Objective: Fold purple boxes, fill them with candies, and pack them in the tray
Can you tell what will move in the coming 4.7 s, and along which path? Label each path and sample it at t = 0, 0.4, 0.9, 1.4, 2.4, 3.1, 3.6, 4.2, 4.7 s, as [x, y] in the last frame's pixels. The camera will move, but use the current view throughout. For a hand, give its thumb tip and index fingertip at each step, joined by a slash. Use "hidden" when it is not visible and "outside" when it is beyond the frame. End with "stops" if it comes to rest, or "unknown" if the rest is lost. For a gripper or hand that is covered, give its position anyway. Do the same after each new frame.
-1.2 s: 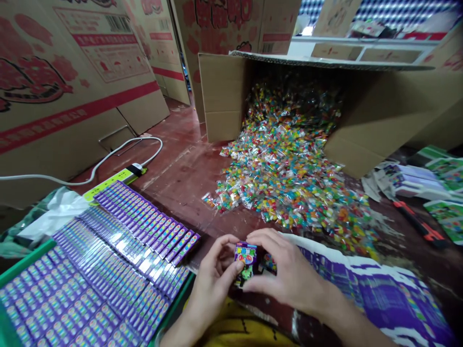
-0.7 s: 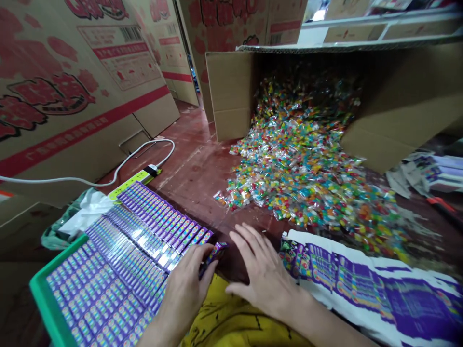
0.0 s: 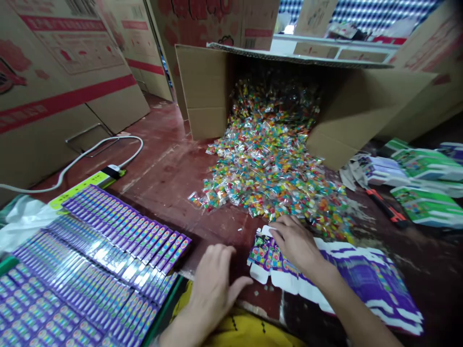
purple candy box: [260, 253] [261, 253] [245, 268] [235, 259] [242, 267] [245, 270] [239, 270] [236, 259] [229, 247]
left hand: [246, 275]/[234, 254] [257, 263]/[249, 253] [245, 275]/[255, 247] [239, 258]/[244, 249] [236, 264]/[234, 246] [239, 268]/[233, 242] [234, 261]/[233, 249] [230, 267]/[229, 252] [232, 251]/[235, 242]
right hand: [273, 229]/[269, 230] [274, 228]/[272, 234] [266, 260]/[250, 238] [254, 257]/[250, 244] [248, 244]/[249, 246] [239, 240]/[250, 246] [242, 257]/[236, 255] [269, 208]/[266, 203] [254, 195]/[255, 200]

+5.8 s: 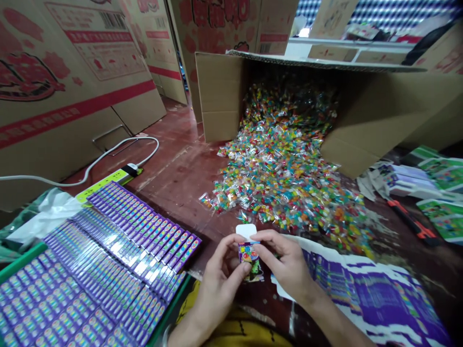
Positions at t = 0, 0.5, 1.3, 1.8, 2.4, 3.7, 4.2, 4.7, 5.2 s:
purple candy box: [249, 258] [251, 269] [237, 267] [215, 268] [197, 254] stops
purple candy box: [281, 261] [281, 261] [281, 261] [281, 261] [281, 261] [263, 272] [256, 279] [252, 259] [254, 270]
left hand: [251, 264]/[246, 244] [250, 269]/[238, 245] [234, 270]/[233, 251] [214, 272]/[208, 255] [201, 254]/[192, 246] [264, 274]/[275, 260] [264, 278]/[272, 276] [247, 256]/[231, 233] [249, 265]/[252, 250]
right hand: [257, 247]/[252, 244] [252, 252]/[256, 254] [238, 280]/[235, 246] [215, 292]/[218, 254] [294, 239]/[292, 239] [285, 272]/[272, 242] [274, 277]/[268, 274] [259, 252]/[257, 241] [263, 251]/[259, 254]

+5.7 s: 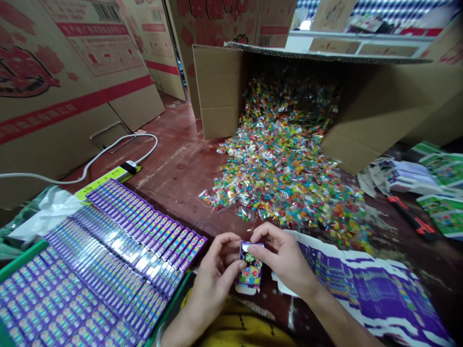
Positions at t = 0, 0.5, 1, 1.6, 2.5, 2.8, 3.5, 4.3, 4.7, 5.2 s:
purple candy box: [250, 268] [250, 271] [242, 278] [241, 264] [250, 258] [253, 251] [253, 259] [255, 265] [250, 263] [211, 268]
left hand: [244, 262]/[238, 243] [242, 263]/[245, 245] [240, 269]/[233, 260] [243, 267]/[240, 255] [250, 260]/[249, 252] [253, 254]/[251, 248] [251, 259]/[248, 236] [250, 265]/[248, 242] [247, 260]/[249, 241] [215, 273]/[216, 256]
right hand: [250, 247]/[255, 247] [255, 242]/[259, 256] [253, 295]/[233, 255] [244, 217]/[241, 215] [256, 223]/[259, 227] [257, 220]/[260, 229] [259, 247]/[254, 234] [254, 243]/[260, 248] [254, 279]/[250, 244] [222, 293]/[223, 249]

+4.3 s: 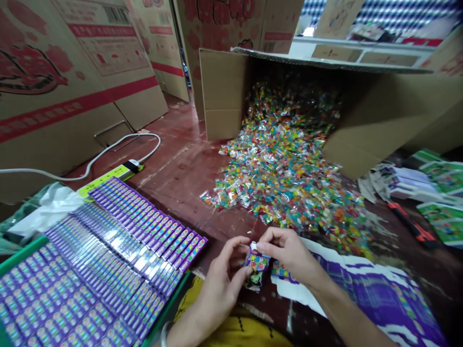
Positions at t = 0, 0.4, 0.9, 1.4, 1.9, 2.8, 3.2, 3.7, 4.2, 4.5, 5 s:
purple candy box: [255, 267] [251, 265] [212, 268] [204, 255] [200, 257] stops
purple candy box: [280, 263] [280, 263] [280, 263] [280, 263] [280, 263] [262, 273] [257, 288] [253, 258] [259, 270] stops
left hand: [250, 267]/[249, 244] [247, 262]/[249, 243] [215, 273]/[216, 257] [206, 255]/[197, 247] [278, 285]/[262, 263] [265, 268]/[272, 249] [264, 282]/[272, 278] [250, 250]/[236, 233] [254, 259]/[256, 249] [253, 257]/[244, 247] [255, 264]/[249, 245]
right hand: [255, 245]/[261, 250] [254, 281]/[250, 246] [221, 295]/[224, 250] [291, 240]/[294, 220] [282, 240]/[278, 236] [276, 263]/[267, 236] [276, 299]/[271, 294] [260, 249]/[255, 248] [266, 251]/[263, 254] [262, 249]/[265, 246] [259, 242]/[266, 250]

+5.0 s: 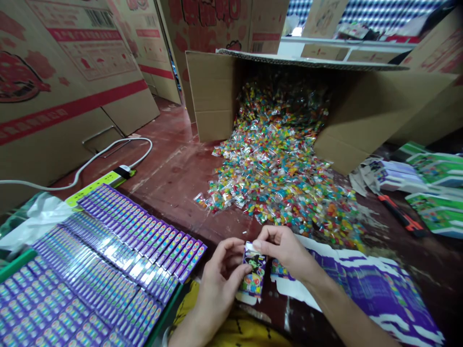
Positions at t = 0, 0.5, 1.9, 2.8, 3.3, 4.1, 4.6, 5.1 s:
purple candy box: [253, 272] [255, 276] [245, 261] [252, 254] [253, 268] [246, 267] [203, 273] [208, 253]
left hand: [249, 264]/[243, 246] [252, 268]/[252, 244] [247, 271]/[244, 260] [251, 261]/[241, 234] [253, 265]/[240, 247] [245, 265]/[245, 248] [205, 278]/[208, 262] [207, 258]/[209, 242]
right hand: [253, 242]/[260, 250] [257, 247]/[263, 257] [253, 199]/[253, 203] [258, 243]/[252, 233] [254, 251]/[258, 243] [252, 290]/[245, 249] [213, 298]/[214, 258] [251, 262]/[251, 237]

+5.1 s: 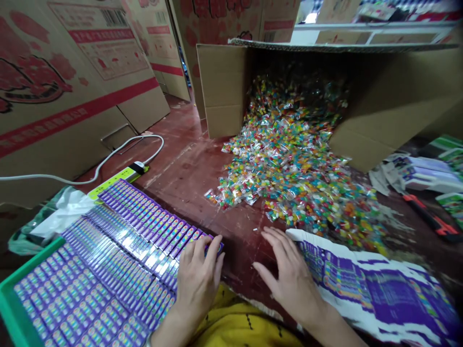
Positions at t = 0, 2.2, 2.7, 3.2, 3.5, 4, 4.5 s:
purple candy box: [219, 248] [212, 262] stops
purple candy box: hidden [289, 269] [283, 269] [277, 269] [281, 258] [281, 271] [276, 267]
left hand: [219, 252]/[220, 237] [287, 316]/[297, 260] unknown

